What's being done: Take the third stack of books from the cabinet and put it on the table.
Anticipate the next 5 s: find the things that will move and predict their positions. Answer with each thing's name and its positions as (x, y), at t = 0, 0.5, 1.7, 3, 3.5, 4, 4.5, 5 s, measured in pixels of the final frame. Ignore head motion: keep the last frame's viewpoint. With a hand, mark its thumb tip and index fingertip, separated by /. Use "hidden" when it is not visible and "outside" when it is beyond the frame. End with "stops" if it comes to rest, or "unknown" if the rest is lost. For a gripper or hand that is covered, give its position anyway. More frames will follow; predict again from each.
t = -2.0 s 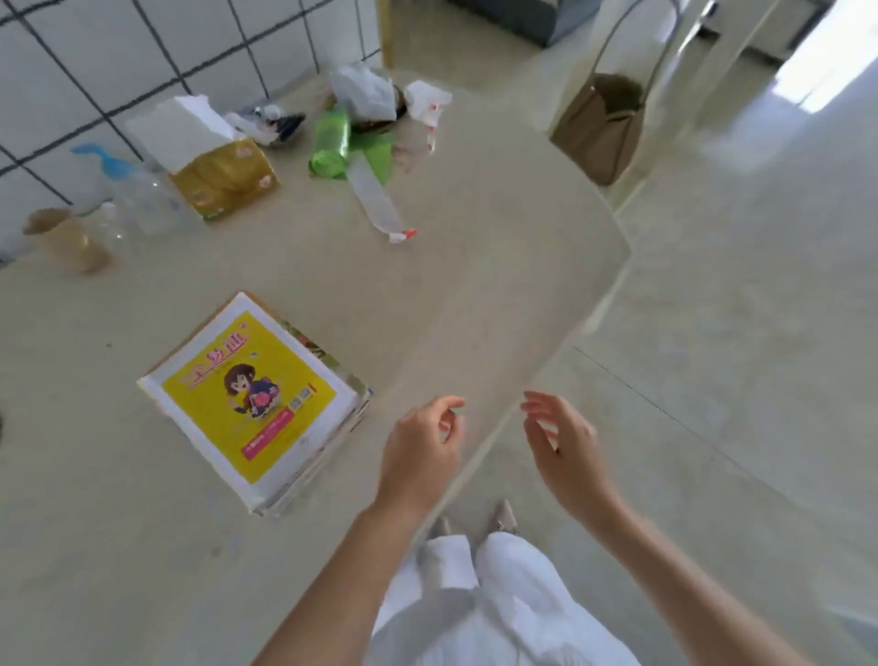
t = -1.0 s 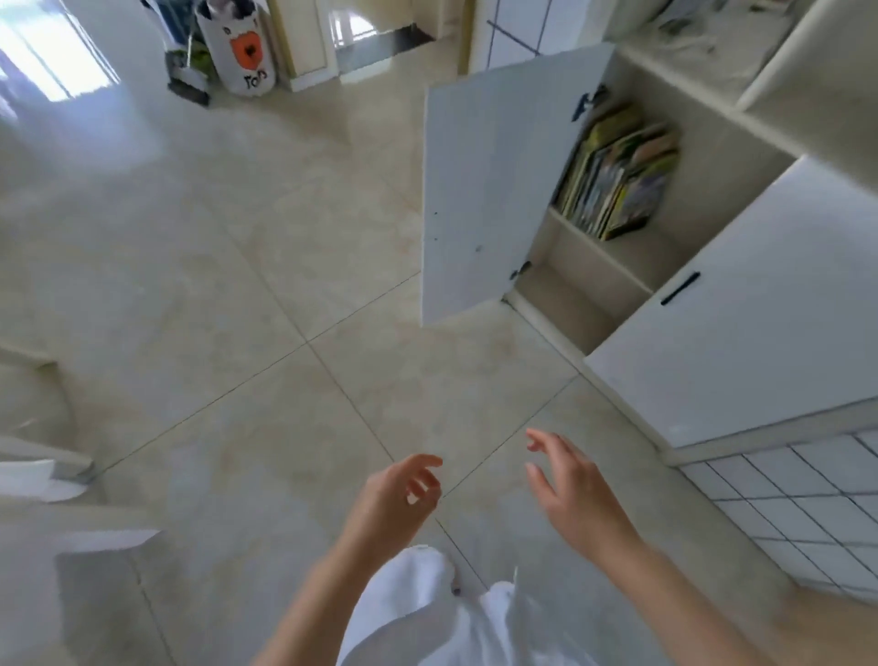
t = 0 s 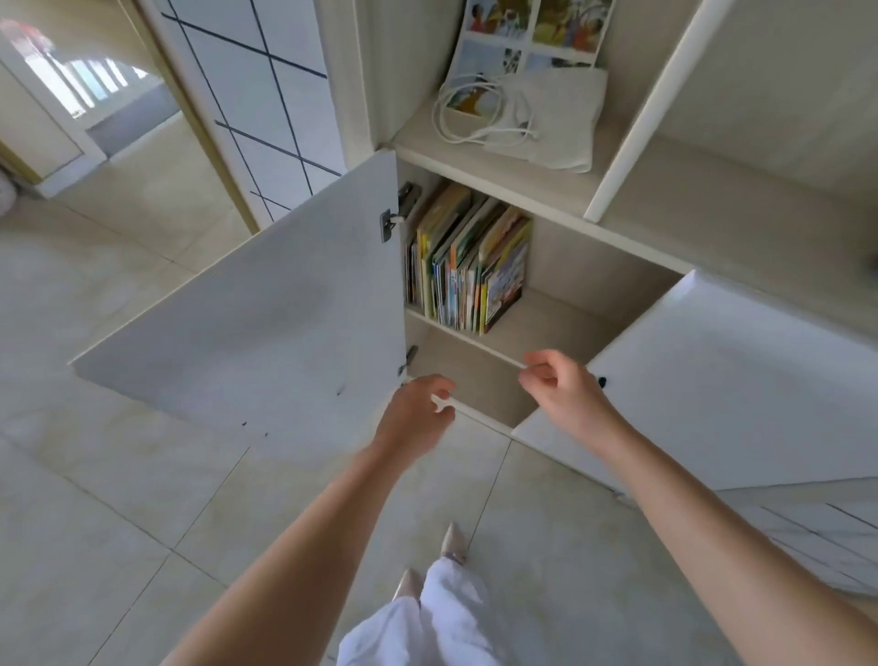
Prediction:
book stack with snowy red-chicken cover: (502, 271) (502, 271) (501, 266) (491, 301) (483, 316) (481, 317) (471, 357) (387, 526)
left hand: (448, 408)/(456, 386) (472, 316)/(463, 295) (483, 306)/(473, 279) (476, 335)/(467, 312) (468, 340)/(466, 316) (467, 343)/(460, 315) (450, 366)/(434, 348) (337, 559)/(276, 552)
right hand: (522, 371)/(521, 357) (487, 263)/(501, 263) (486, 262)/(494, 266) (507, 297)/(512, 273) (503, 310)/(499, 288) (504, 311)/(497, 297) (505, 308)/(494, 307) (404, 485)/(388, 420)

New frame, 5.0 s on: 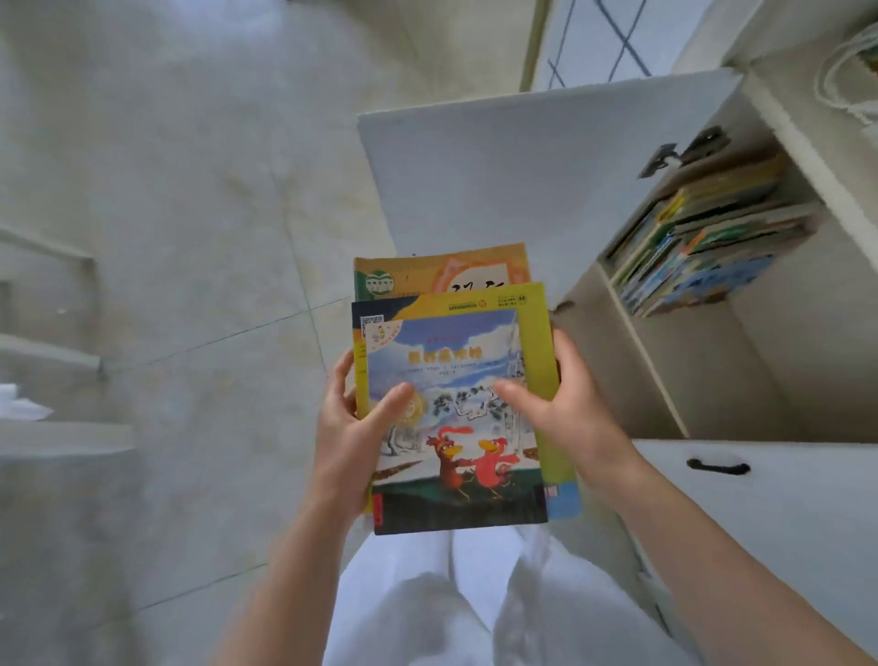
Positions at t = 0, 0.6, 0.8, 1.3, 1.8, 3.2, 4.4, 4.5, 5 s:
book stack with snowy red-chicken cover: (457, 401) (182, 546) (82, 634) outside outside outside outside outside outside
left hand: (412, 389)/(375, 352) outside outside outside outside outside outside outside outside
right hand: (496, 381)/(520, 324) (41, 614)/(17, 501) outside outside outside outside outside outside outside

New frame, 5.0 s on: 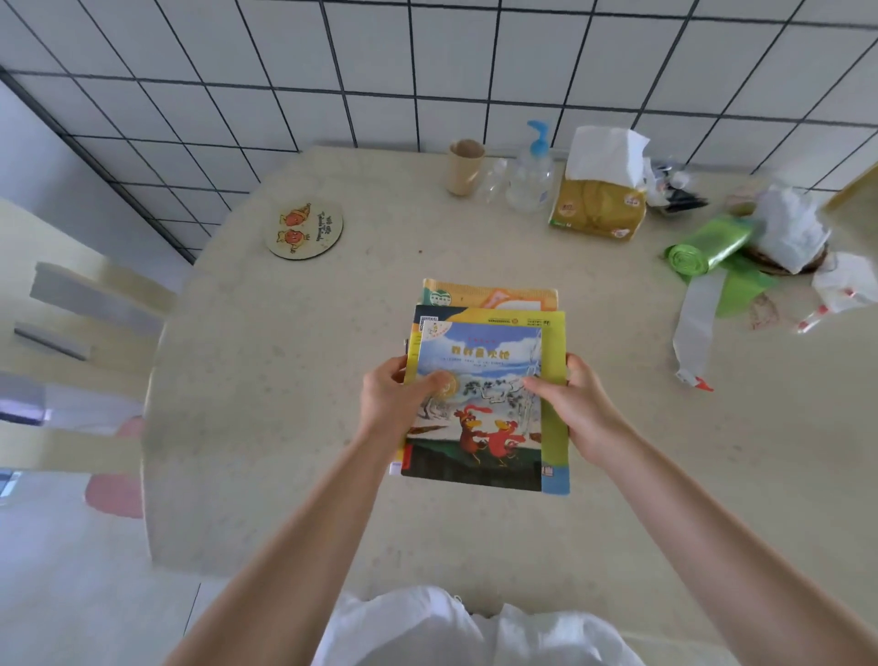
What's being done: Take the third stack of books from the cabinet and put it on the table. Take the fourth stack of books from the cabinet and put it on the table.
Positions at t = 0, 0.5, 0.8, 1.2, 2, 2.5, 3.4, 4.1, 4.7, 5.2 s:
book stack with snowy red-chicken cover: (484, 391) (474, 384) (472, 388) (470, 385) (466, 355) (466, 355) hidden hidden hidden hidden
left hand: (451, 374)/(436, 368) (435, 365)/(430, 355) (437, 367)/(410, 337) (442, 372)/(415, 340) (486, 582)/(507, 558) outside unknown
right hand: (518, 377)/(533, 362) (512, 360)/(522, 347) (516, 378)/(546, 326) (512, 385)/(545, 335) (558, 641)/(612, 620) outside unknown

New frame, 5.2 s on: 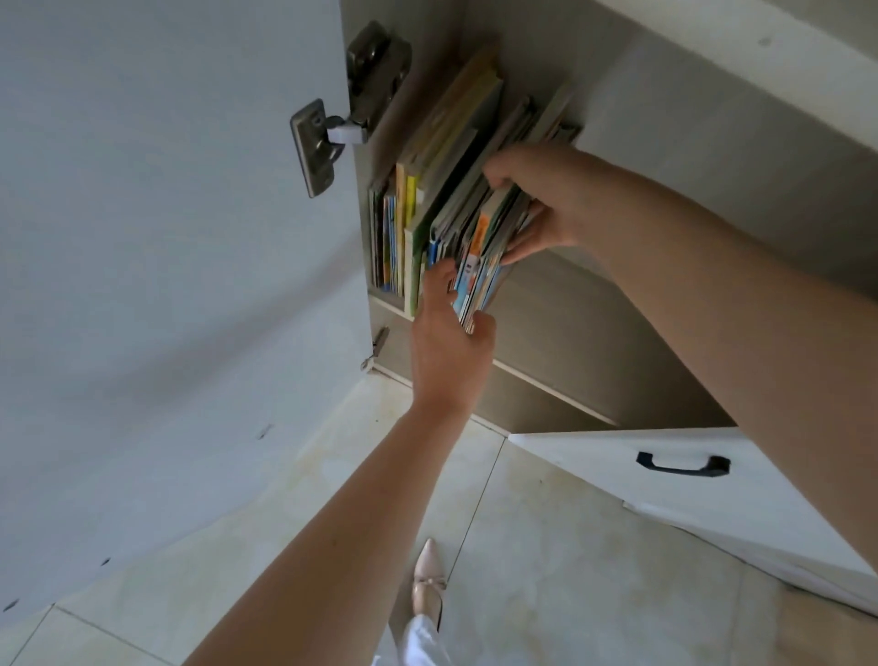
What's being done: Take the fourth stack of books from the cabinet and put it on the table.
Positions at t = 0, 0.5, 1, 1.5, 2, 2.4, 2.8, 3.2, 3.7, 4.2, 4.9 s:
book stack with blue leopard cover: (505, 222) (518, 228) (520, 229) (529, 225) (530, 262) (508, 254) (521, 314) (517, 336) (489, 417) (451, 619) outside
left hand: (474, 311)/(456, 261) (486, 325)/(468, 255) (497, 331)/(472, 264) (507, 287)/(483, 254) (503, 338)/(486, 307) (500, 322)/(478, 296) (473, 364)/(465, 322) (466, 368)/(439, 329) (431, 453)/(410, 421) outside unknown
right hand: (497, 200)/(497, 188) (504, 216)/(518, 199) (507, 221)/(524, 201) (516, 230)/(547, 178) (501, 281)/(532, 232) (538, 241)/(558, 231) (558, 334)/(559, 268) (557, 359)/(559, 328) (573, 455)/(572, 416) outside unknown

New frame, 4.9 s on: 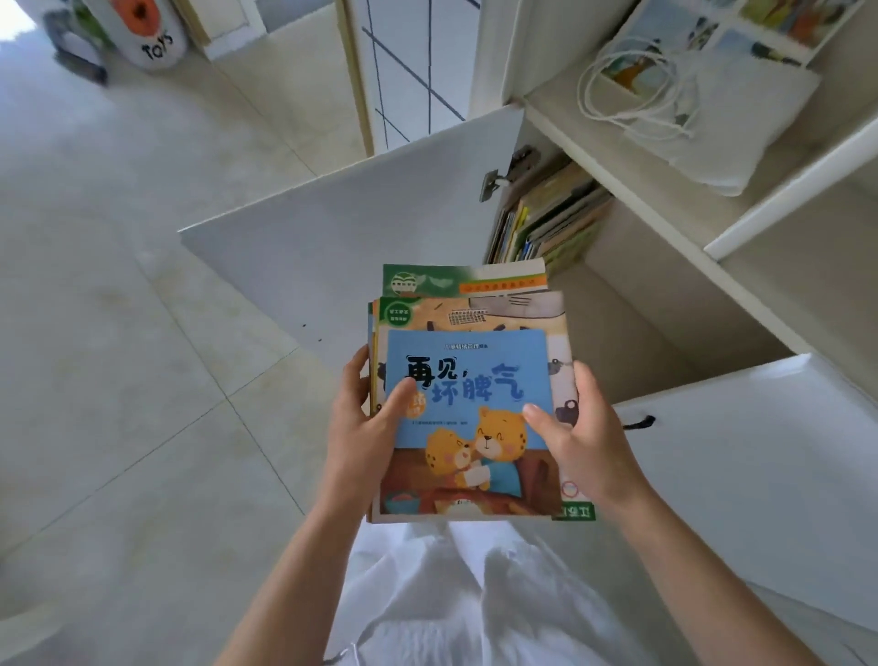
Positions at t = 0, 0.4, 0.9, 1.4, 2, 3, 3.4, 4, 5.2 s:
book stack with blue leopard cover: (471, 402) (410, 499) outside outside outside outside outside outside outside
left hand: (415, 380)/(381, 343) (350, 539)/(268, 517) outside outside unknown
right hand: (527, 404)/(535, 371) (454, 482)/(447, 440) outside outside outside unknown

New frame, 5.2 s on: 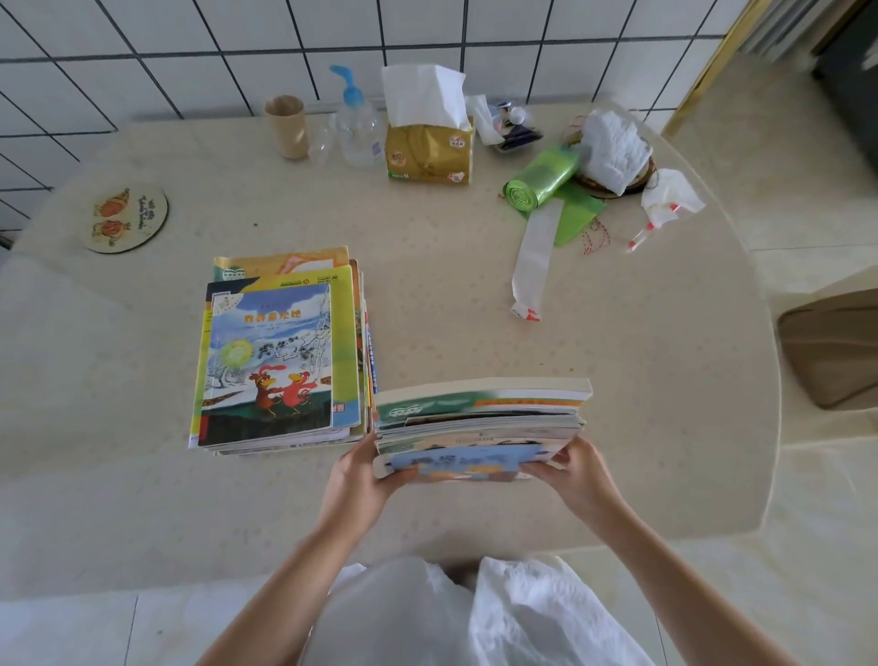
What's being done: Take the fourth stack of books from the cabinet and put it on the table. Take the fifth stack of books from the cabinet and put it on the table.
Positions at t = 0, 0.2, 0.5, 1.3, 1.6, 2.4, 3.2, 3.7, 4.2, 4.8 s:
book stack with blue leopard cover: (477, 433) (499, 418) (497, 355) (444, 363) (442, 361) (440, 354) (440, 354) hidden hidden hidden
left hand: (413, 469)/(402, 446) (435, 465)/(422, 432) (449, 381)/(425, 348) (402, 378)/(384, 363) (418, 381)/(390, 364) (422, 464)/(428, 431) outside outside unknown
right hand: (525, 472)/(526, 443) (552, 463)/(552, 433) (556, 383)/(552, 359) (490, 360)/(489, 352) (497, 361)/(494, 368) (496, 496)/(502, 464) outside outside unknown

